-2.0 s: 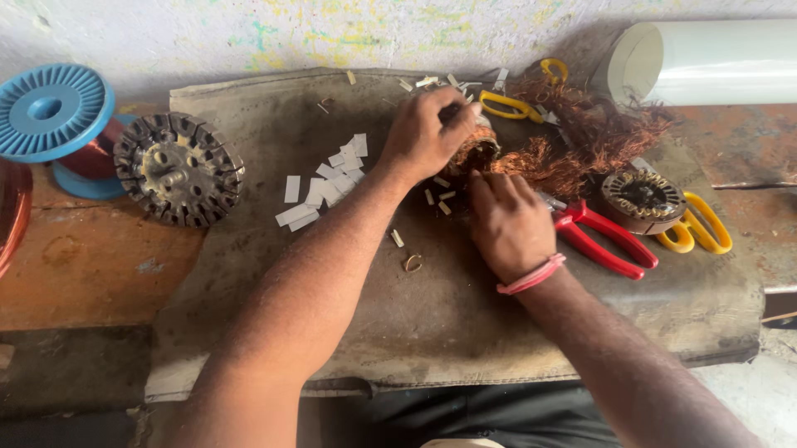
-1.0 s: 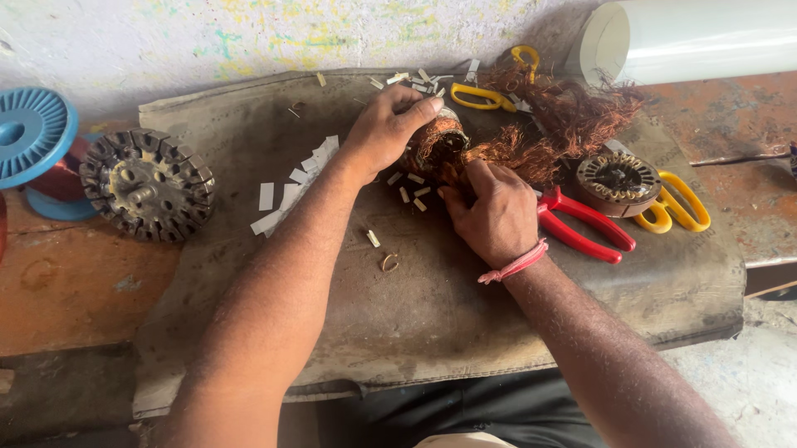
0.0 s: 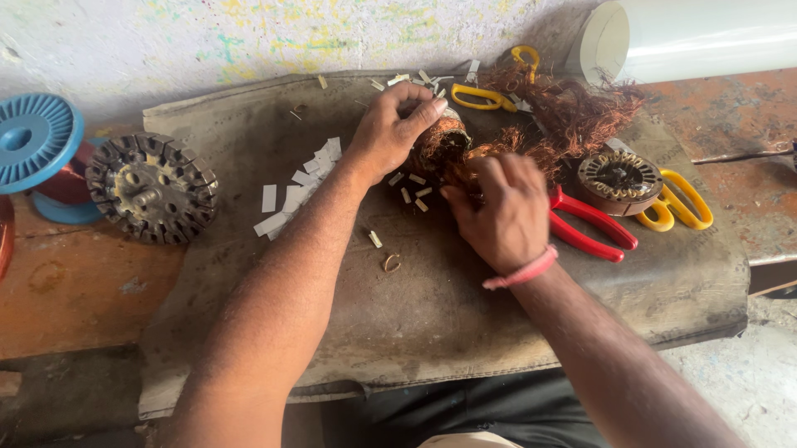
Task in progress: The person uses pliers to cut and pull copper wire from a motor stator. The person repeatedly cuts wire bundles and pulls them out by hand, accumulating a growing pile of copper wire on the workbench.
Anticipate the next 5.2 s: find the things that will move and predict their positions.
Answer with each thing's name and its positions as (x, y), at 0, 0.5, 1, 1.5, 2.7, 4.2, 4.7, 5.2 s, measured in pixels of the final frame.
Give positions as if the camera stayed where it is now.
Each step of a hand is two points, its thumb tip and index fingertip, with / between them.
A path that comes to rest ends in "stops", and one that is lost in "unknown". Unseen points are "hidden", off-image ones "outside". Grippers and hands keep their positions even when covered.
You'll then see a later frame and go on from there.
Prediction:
red-handled pliers: (578, 218) (549, 213) (570, 223) (537, 198) (496, 198) (507, 195) (505, 201) (537, 146)
tangled bundle of copper wire: (496, 157) (470, 190) stops
left hand: (441, 108)/(433, 105) (444, 113)/(437, 111) (446, 112)/(442, 109) (449, 116)/(444, 109) (453, 112)/(440, 114) (453, 106)/(445, 117) (453, 108)/(441, 119) (429, 93)/(422, 113)
right hand: (449, 188)/(472, 169) (534, 233)/(561, 218) (568, 244)/(580, 251) (564, 226)/(544, 201) (478, 196)/(479, 199) (500, 200)/(495, 215) (496, 225)/(518, 225) (522, 178)/(554, 168)

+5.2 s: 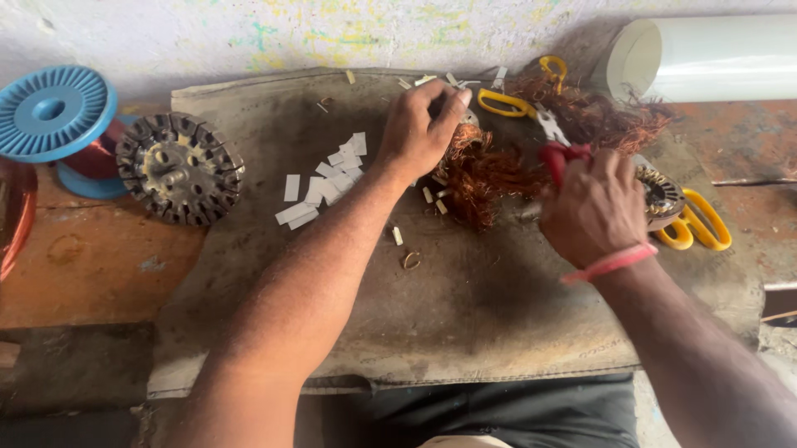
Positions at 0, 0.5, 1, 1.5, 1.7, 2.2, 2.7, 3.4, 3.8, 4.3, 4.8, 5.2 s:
red-handled pliers: (564, 157) (555, 167) (555, 167) (555, 167) (555, 167) (555, 167) (555, 167) (555, 167) (555, 167) (554, 160) (592, 99) (552, 124)
tangled bundle of copper wire: (486, 182) (475, 172) (497, 161) (497, 162) (486, 160) (505, 156) (514, 158) (541, 175) (550, 175) (518, 207) stops
left hand: (465, 97)/(455, 115) (465, 94)/(456, 110) (471, 99)/(460, 104) (472, 104)/(461, 114) (460, 97)/(451, 113) (454, 92)/(445, 112) (458, 99)/(443, 94) (452, 108)/(447, 108) (455, 110)/(440, 114) (456, 109)/(444, 107) stops
right hand: (550, 187)/(581, 179) (454, 209)/(476, 173) (456, 191)/(477, 188) (460, 203)/(476, 201) (465, 205)/(480, 206) (455, 222)/(455, 211) (469, 202)/(473, 196) (473, 200)/(484, 197) (483, 195)/(491, 195) (549, 195)/(563, 185) (632, 76)/(629, 137) (555, 157)/(570, 139)

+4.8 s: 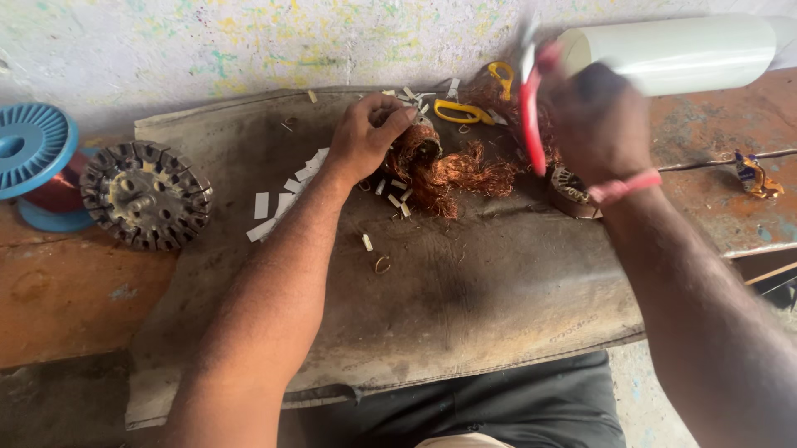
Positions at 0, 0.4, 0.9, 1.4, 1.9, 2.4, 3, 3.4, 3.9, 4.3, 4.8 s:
red-handled pliers: (536, 100) (503, 125) (545, 102) (508, 202) (459, 168) (442, 164) (432, 166) (459, 169) (449, 165) (457, 179) (466, 196)
left hand: (410, 117)/(403, 118) (411, 115)/(403, 114) (415, 116)/(402, 111) (417, 114)/(405, 109) (418, 113)/(414, 109) (421, 112)/(415, 104) (437, 122)/(417, 107) (429, 120)/(404, 92) (427, 117)/(416, 118) (437, 116)/(419, 111) (429, 113)/(413, 120)
right hand: (562, 76)/(570, 130) (507, 153)/(518, 136) (534, 143)/(539, 136) (506, 242)/(497, 215) (478, 202)/(489, 187) (449, 217)/(468, 193) (451, 214)/(456, 194) (465, 210)/(484, 193) (440, 233)/(470, 190) (430, 220)/(439, 177) (461, 189)/(448, 194)

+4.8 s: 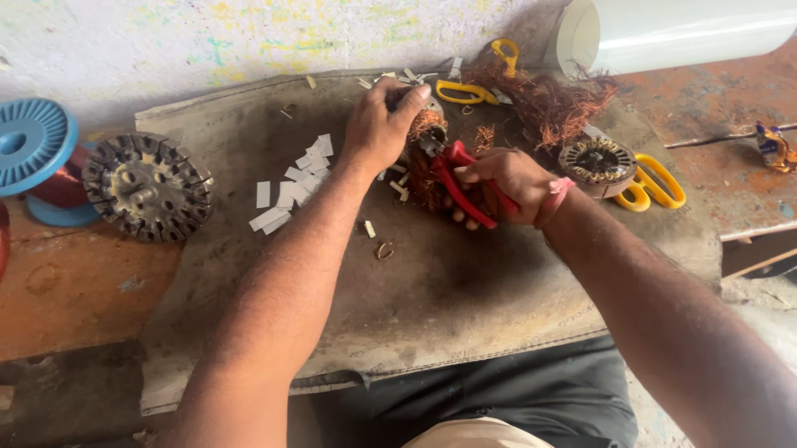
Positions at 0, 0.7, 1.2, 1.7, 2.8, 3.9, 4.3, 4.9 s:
red-handled pliers: (467, 178) (433, 154) (464, 171) (445, 171) (463, 174) (513, 142) (495, 138) (495, 138)
tangled bundle of copper wire: (433, 187) (433, 187) (433, 187) (433, 187) (433, 187) (433, 187) (433, 187) (427, 167)
left hand: (426, 93)/(410, 102) (432, 93)/(412, 85) (424, 93)/(414, 94) (431, 98)/(419, 96) (427, 97)/(416, 100) stops
right hand: (460, 170)/(448, 177) (448, 187)/(461, 182) (459, 173)/(458, 177) (456, 202)/(455, 190) (449, 166)/(448, 176) (522, 182)/(534, 179) (455, 163)/(446, 147) (463, 185)/(467, 178)

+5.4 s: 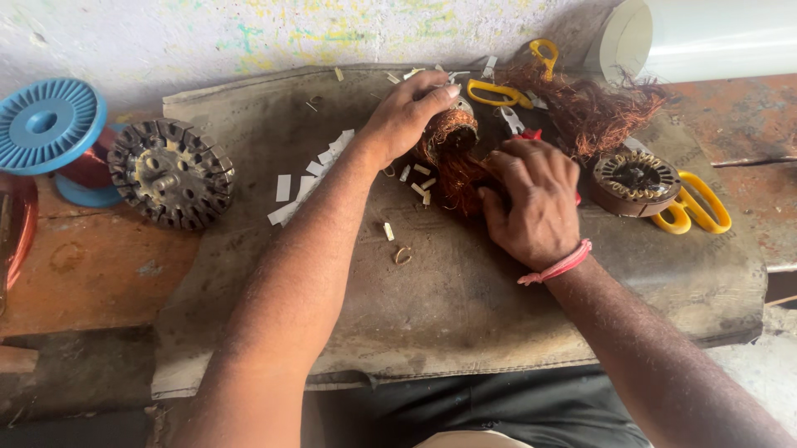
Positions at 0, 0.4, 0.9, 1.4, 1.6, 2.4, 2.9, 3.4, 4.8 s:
tangled bundle of copper wire: (466, 182) (468, 184) (453, 186) (447, 180) (445, 180) (482, 178) (449, 183) stops
left hand: (454, 90)/(443, 78) (457, 96)/(449, 96) (453, 96)/(448, 103) (451, 93)/(446, 97) (451, 95)/(445, 99) (451, 93)/(446, 105) (454, 89)/(444, 103) (461, 93)/(443, 96) (469, 103)/(446, 108)
right hand: (487, 189)/(493, 155) (491, 200)/(482, 162) (461, 220)/(450, 202) (430, 205)/(450, 146) (448, 188)/(457, 173) (425, 214)/(438, 208) (451, 185)/(460, 152) (457, 184)/(453, 155) (461, 166)/(464, 155)

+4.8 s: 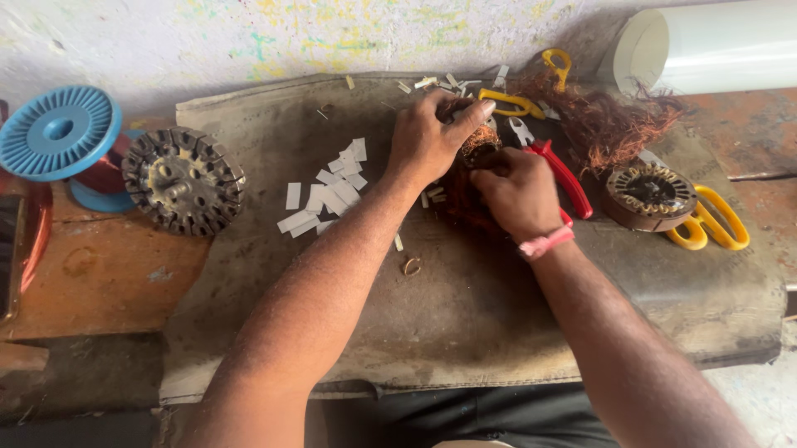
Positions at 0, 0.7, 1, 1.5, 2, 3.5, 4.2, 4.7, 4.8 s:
left hand: (489, 111)/(463, 114) (486, 115)/(469, 114) (487, 120)/(471, 110) (487, 117)/(471, 108) (487, 116)/(471, 106) (466, 107)/(457, 115) (465, 106)/(459, 109) (471, 106)/(461, 103) (472, 107)/(459, 108)
right hand: (478, 175)/(481, 163) (496, 191)/(476, 171) (494, 196)/(479, 174) (486, 185)/(470, 180) (472, 177)/(477, 172) (485, 205)/(484, 210) (500, 182)/(518, 176) (463, 222)/(461, 172) (470, 215)/(456, 179)

